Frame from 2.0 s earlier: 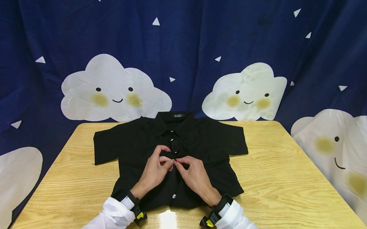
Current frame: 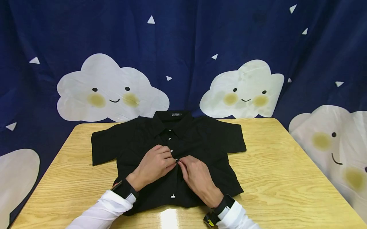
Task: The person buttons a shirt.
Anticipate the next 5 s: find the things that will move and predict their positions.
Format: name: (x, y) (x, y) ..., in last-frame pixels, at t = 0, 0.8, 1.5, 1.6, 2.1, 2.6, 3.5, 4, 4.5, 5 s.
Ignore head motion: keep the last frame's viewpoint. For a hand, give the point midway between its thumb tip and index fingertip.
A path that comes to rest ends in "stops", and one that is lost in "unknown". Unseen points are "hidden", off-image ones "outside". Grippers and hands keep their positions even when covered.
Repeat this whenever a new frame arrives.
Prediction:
left hand: (177, 163) (174, 158) (173, 173) (173, 169) (176, 194) (182, 195) (177, 167) (180, 165) (182, 172) (180, 180)
right hand: (181, 163) (178, 160) (182, 185) (185, 180) (182, 190) (185, 197) (180, 178) (181, 179) (182, 180) (185, 181)

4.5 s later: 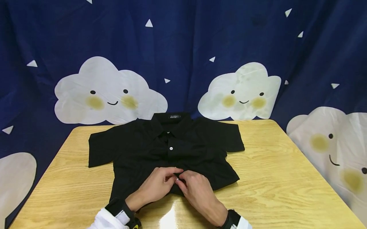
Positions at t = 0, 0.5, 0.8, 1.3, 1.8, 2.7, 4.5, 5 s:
black short-sleeved button-up shirt: (171, 158) (171, 159) (171, 159) (170, 159) (171, 159) (171, 166) hidden (171, 166)
left hand: (181, 174) (179, 182) (178, 183) (179, 178) (174, 174) (116, 194) unknown
right hand: (181, 182) (183, 183) (183, 183) (183, 180) (178, 174) (229, 180) unknown

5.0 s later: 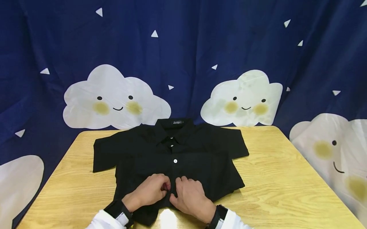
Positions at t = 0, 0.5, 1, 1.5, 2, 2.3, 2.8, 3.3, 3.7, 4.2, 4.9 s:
left hand: (170, 190) (175, 191) (177, 193) (178, 184) (178, 173) (178, 170) (179, 181) (178, 180) (179, 178) (179, 181) (136, 135)
right hand: (178, 191) (181, 191) (184, 193) (181, 183) (181, 182) (180, 184) (181, 183) (183, 180) (182, 177) (181, 180) (209, 132)

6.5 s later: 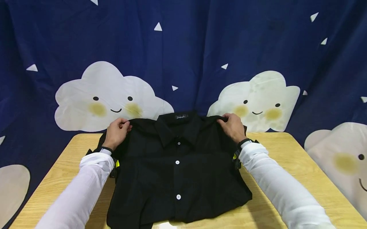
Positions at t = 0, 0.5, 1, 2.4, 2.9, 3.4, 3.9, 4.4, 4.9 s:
black short-sleeved button-up shirt: (178, 170) (176, 167) (176, 170) (177, 178) (178, 171) (178, 176) stops
left hand: (130, 123) (134, 130) (151, 168) unknown
right hand: (220, 120) (219, 126) (205, 166) (241, 197) (241, 161) (233, 170) (200, 164) (203, 176) (189, 180)

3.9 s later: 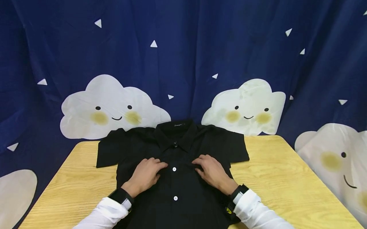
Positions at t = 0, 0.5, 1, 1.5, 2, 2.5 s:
left hand: (165, 168) (162, 181) (172, 185) (175, 192) (175, 178) unknown
right hand: (195, 165) (199, 176) (186, 181) (186, 186) (185, 179) unknown

